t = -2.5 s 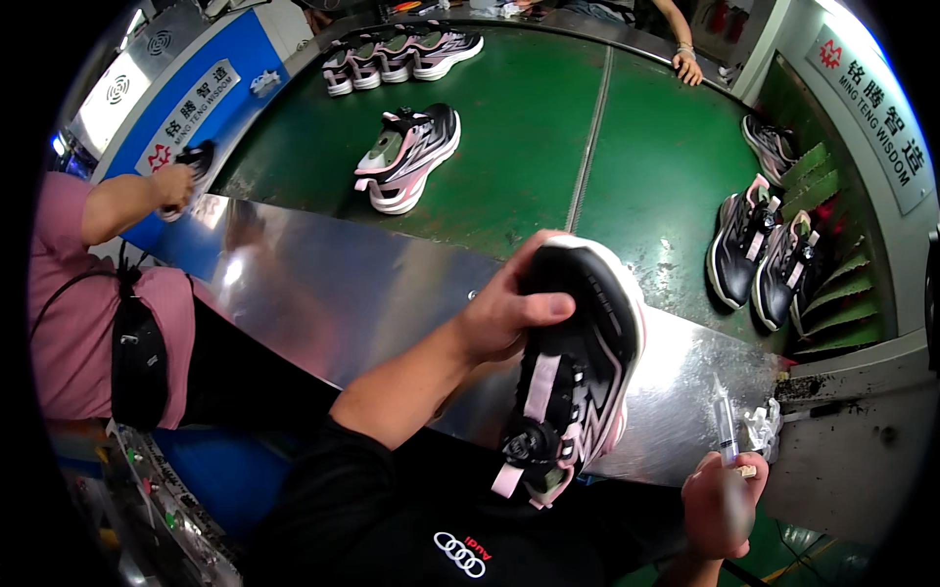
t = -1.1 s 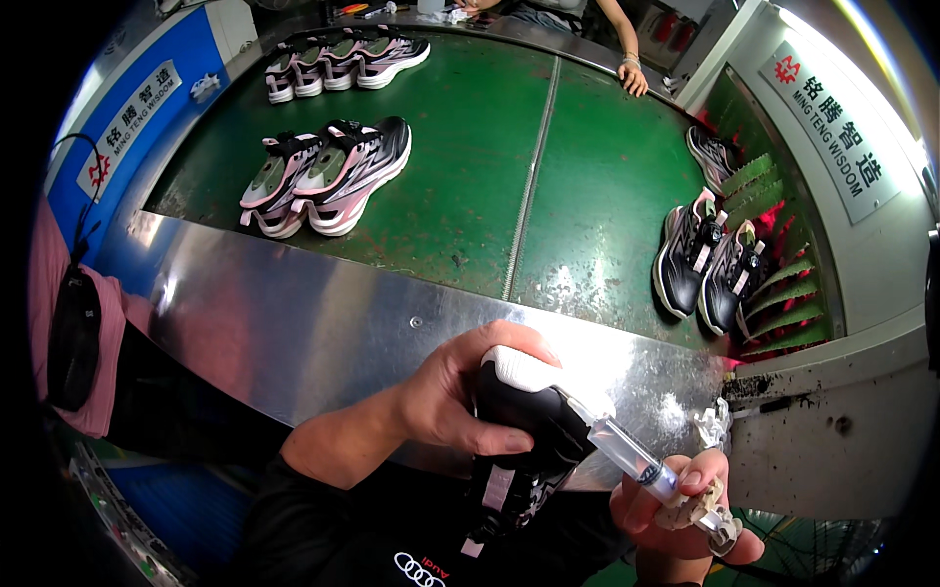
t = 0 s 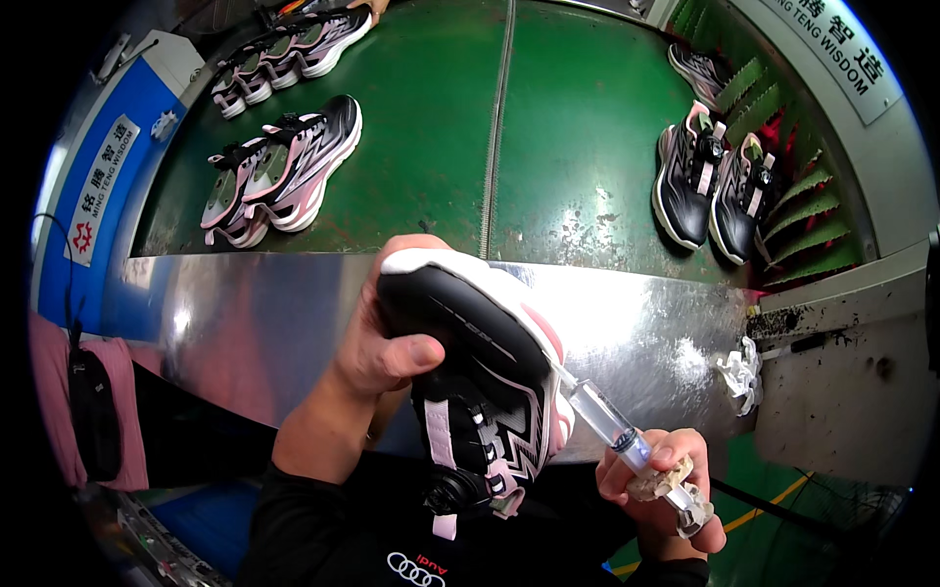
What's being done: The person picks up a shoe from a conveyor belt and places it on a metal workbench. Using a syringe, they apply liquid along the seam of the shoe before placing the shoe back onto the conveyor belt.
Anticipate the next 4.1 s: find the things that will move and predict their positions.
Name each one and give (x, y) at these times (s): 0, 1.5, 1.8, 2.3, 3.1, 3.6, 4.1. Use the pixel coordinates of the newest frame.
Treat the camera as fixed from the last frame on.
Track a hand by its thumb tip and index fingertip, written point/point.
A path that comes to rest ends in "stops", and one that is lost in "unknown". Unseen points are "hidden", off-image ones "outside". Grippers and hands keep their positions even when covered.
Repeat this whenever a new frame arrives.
clear plastic syringe: (626, 440) (588, 488) (585, 489) (566, 467) (544, 480) (546, 519) (613, 575)
black and pink sneaker: (477, 379) (438, 351) (431, 357) (398, 370) (435, 408) (449, 414) (479, 417)
left hand: (437, 359)/(445, 246) (392, 224)/(442, 217) (390, 220)/(432, 219) (316, 291)/(341, 277) (338, 472)/(357, 421) (393, 529)/(437, 465) (490, 528)/(535, 491)
right hand: (719, 551)/(655, 456) (653, 579)/(608, 507) (639, 582)/(600, 504) (590, 567)/(571, 482) (561, 582)/(549, 494) outside/(551, 536) outside

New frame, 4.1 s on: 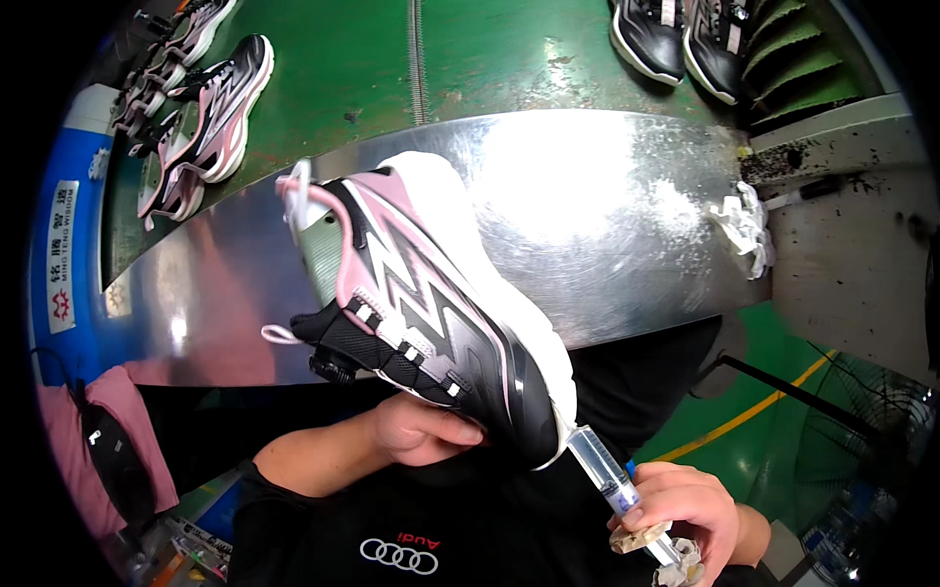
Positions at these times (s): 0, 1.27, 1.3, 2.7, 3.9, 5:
clear plastic syringe: (617, 489) (632, 448) (632, 448) (666, 255) (660, 257) (689, 285)
black and pink sneaker: (433, 308) (498, 255) (497, 253) (617, 22) stops
black and pink sneaker: (228, 110) (228, 110) (228, 110) (228, 110) (350, 216) (378, 252)
left hand: (467, 439)/(512, 385) (578, 350)/(611, 313) (578, 349)/(611, 311) (544, 102)/(554, 105) (304, 335)/(246, 249) (349, 230)/(350, 113)
right hand: outside/(622, 538) (578, 522)/(601, 486) (577, 520)/(599, 485) (606, 313)/(660, 254) (606, 333)/(652, 262) (724, 386)/(723, 314)

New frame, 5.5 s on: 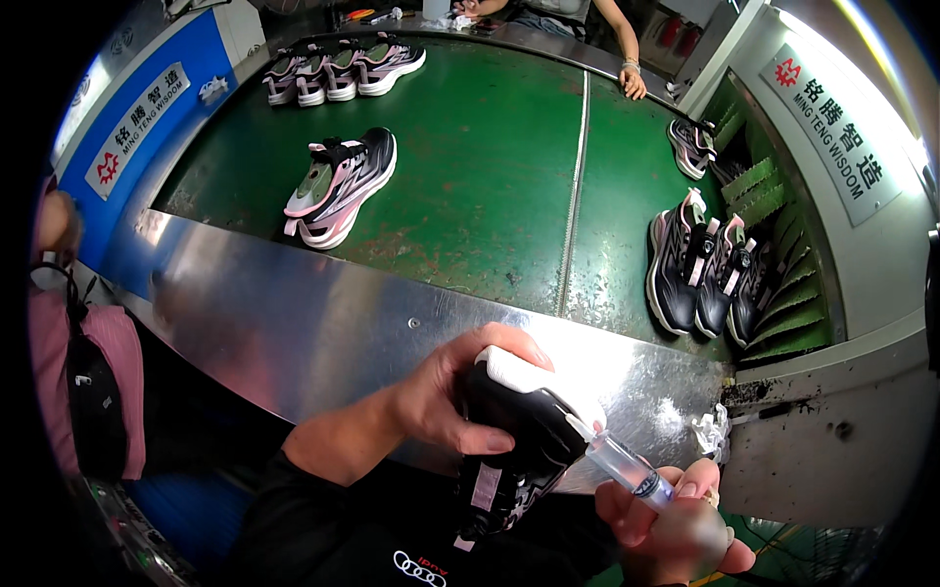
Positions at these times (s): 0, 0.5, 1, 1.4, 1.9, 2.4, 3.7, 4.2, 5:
clear plastic syringe: (643, 481) (640, 480) (639, 474) (623, 468) (592, 483) (580, 514) (546, 488) (538, 498) (579, 572)
black and pink sneaker: (526, 440) (524, 438) (525, 420) (522, 401) (508, 376) (501, 377) (400, 387) (452, 426) (504, 448)
left hand: (503, 449)/(540, 365) (506, 452)/(537, 361) (497, 426)/(521, 326) (479, 378)/(501, 289) (475, 320)/(505, 269) (447, 274)/(501, 268) (306, 325)/(331, 321) (353, 478)/(363, 422) (450, 544)/(497, 499)
right hand: (750, 538)/(681, 496) (747, 547)/(675, 495) (731, 558)/(665, 491) (696, 562)/(646, 483) (653, 578)/(606, 498) outside/(595, 529) (547, 578)/(554, 498) outside/(545, 510) outside

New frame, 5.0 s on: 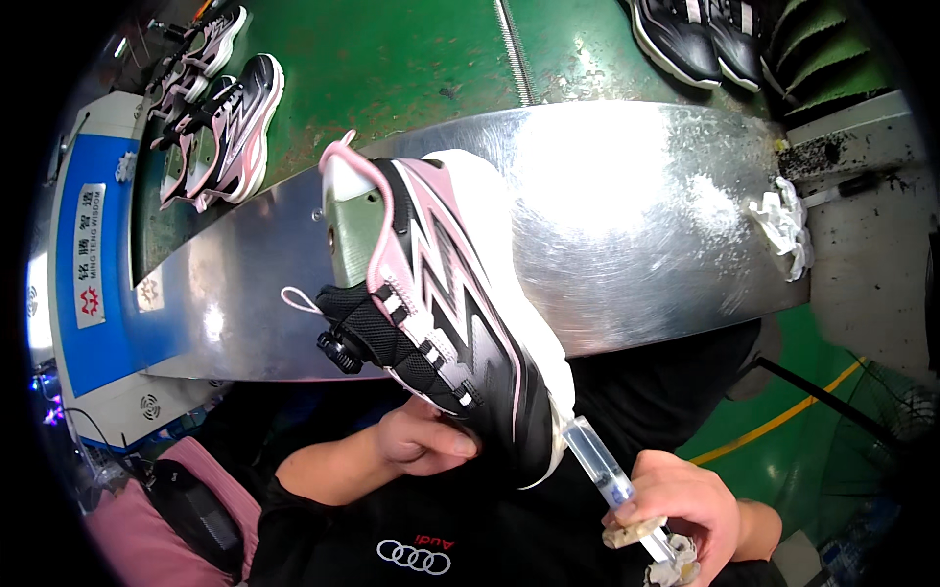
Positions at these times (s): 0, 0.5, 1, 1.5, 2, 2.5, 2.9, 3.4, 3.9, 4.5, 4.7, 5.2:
clear plastic syringe: (613, 484) (693, 501) (674, 483) (654, 463) (645, 456) (647, 447) (729, 385) (703, 313) (753, 279) (739, 270) (734, 267) (727, 300)
black and pink sneaker: (448, 316) (515, 295) (529, 285) (530, 268) (523, 262) (536, 249) (472, 292) (570, 32) (628, 3) stops
black and pink sneaker: (242, 132) (242, 132) (242, 132) (242, 132) (242, 132) (242, 132) (242, 132) (242, 132) (242, 132) (263, 106) (268, 104) (368, 210)
left hand: (458, 453)/(508, 376) (570, 398)/(600, 366) (595, 375)/(618, 330) (595, 368)/(622, 341) (611, 367)/(640, 329) (621, 359)/(652, 321) (484, 410)/(532, 356) (550, 138)/(557, 112) (227, 208)/(212, 192) (244, 135)/(218, 114) (235, 137)/(214, 111) (301, 305)/(259, 215)
right hand: outside/(618, 520) outside/(680, 549) outside/(646, 528) (588, 529)/(613, 499) (588, 506)/(603, 488) (594, 499)/(609, 479) (640, 465)/(710, 406) (706, 375)/(696, 313) (748, 318)/(749, 302) (740, 313)/(740, 302) (734, 306)/(731, 288) (736, 341)/(720, 304)

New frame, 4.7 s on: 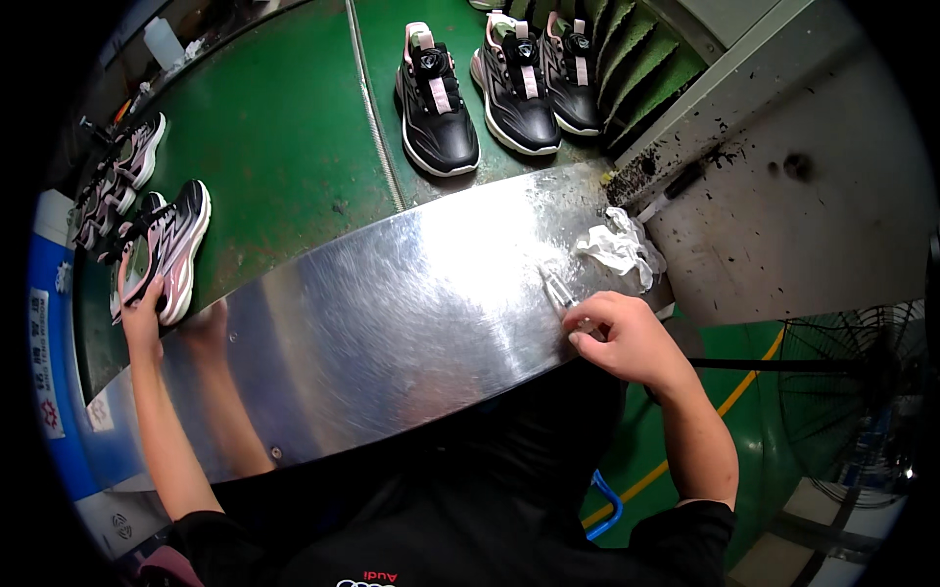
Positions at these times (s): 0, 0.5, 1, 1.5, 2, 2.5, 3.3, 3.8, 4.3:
clear plastic syringe: (567, 305) (567, 335) (574, 356) (516, 368) (363, 432) (358, 422) (388, 395) (415, 382) (423, 390)
black and pink sneaker: (172, 252) (251, 344) (255, 332) (273, 372) (297, 405) (308, 407) (270, 388) (245, 363) (241, 346)
left hand: (151, 282)/(131, 256) (227, 423)/(182, 354) (227, 251)/(229, 243) (251, 342)/(237, 262) (286, 413)/(238, 315) (293, 429)/(244, 334) (258, 397)/(230, 295) (226, 359)/(220, 270) (211, 323)/(241, 254)
right hand: (578, 338)/(570, 324) (585, 366)/(564, 341) (600, 444)/(584, 338) (617, 497)/(532, 355) (600, 572)/(359, 451) (607, 537)/(352, 443) (585, 513)/(402, 408) (591, 477)/(424, 391) (571, 482)/(433, 400)

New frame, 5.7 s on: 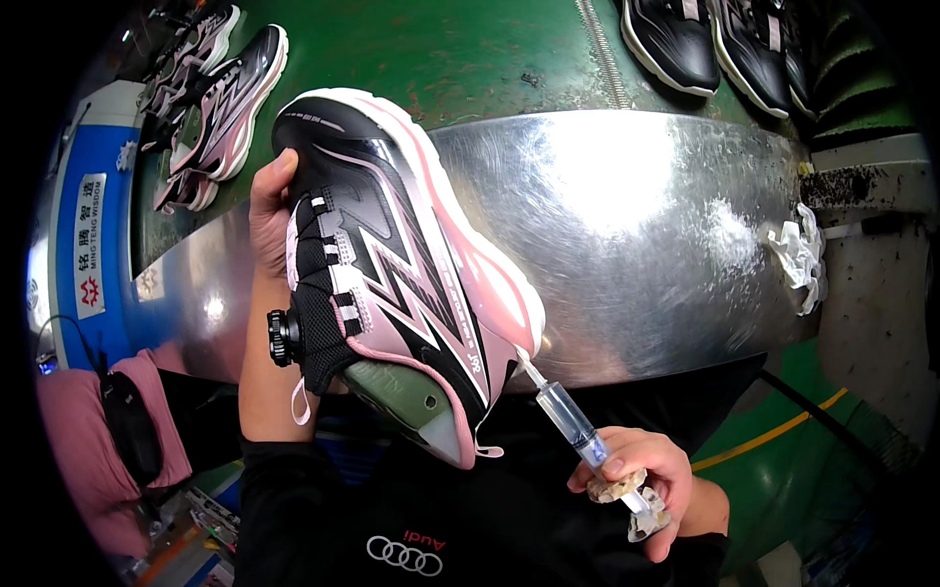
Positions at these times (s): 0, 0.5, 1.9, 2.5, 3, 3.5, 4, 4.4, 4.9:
clear plastic syringe: (585, 440) (564, 414) (568, 518) (675, 549) (660, 515) (645, 492) (651, 492) (719, 341) (706, 281)
black and pink sneaker: (404, 271) (376, 300) (420, 355) (517, 349) (544, 324) (534, 311) (504, 289) (414, 345) outside
left hand: (277, 150)/(329, 126) (251, 252)/(275, 218) (411, 476)/(463, 399) (560, 431)/(595, 401) (599, 405)/(626, 375) (613, 404)/(651, 363) (618, 397)/(659, 358) (409, 464)/(463, 383) (569, 107)/(581, 103)
right hand: (651, 566)/(598, 469) (596, 537)/(568, 432) outside/(564, 547) outside outside/(622, 552) (582, 540)/(602, 521) (582, 548)/(615, 532) (622, 417)/(703, 357) (638, 335)/(701, 284)

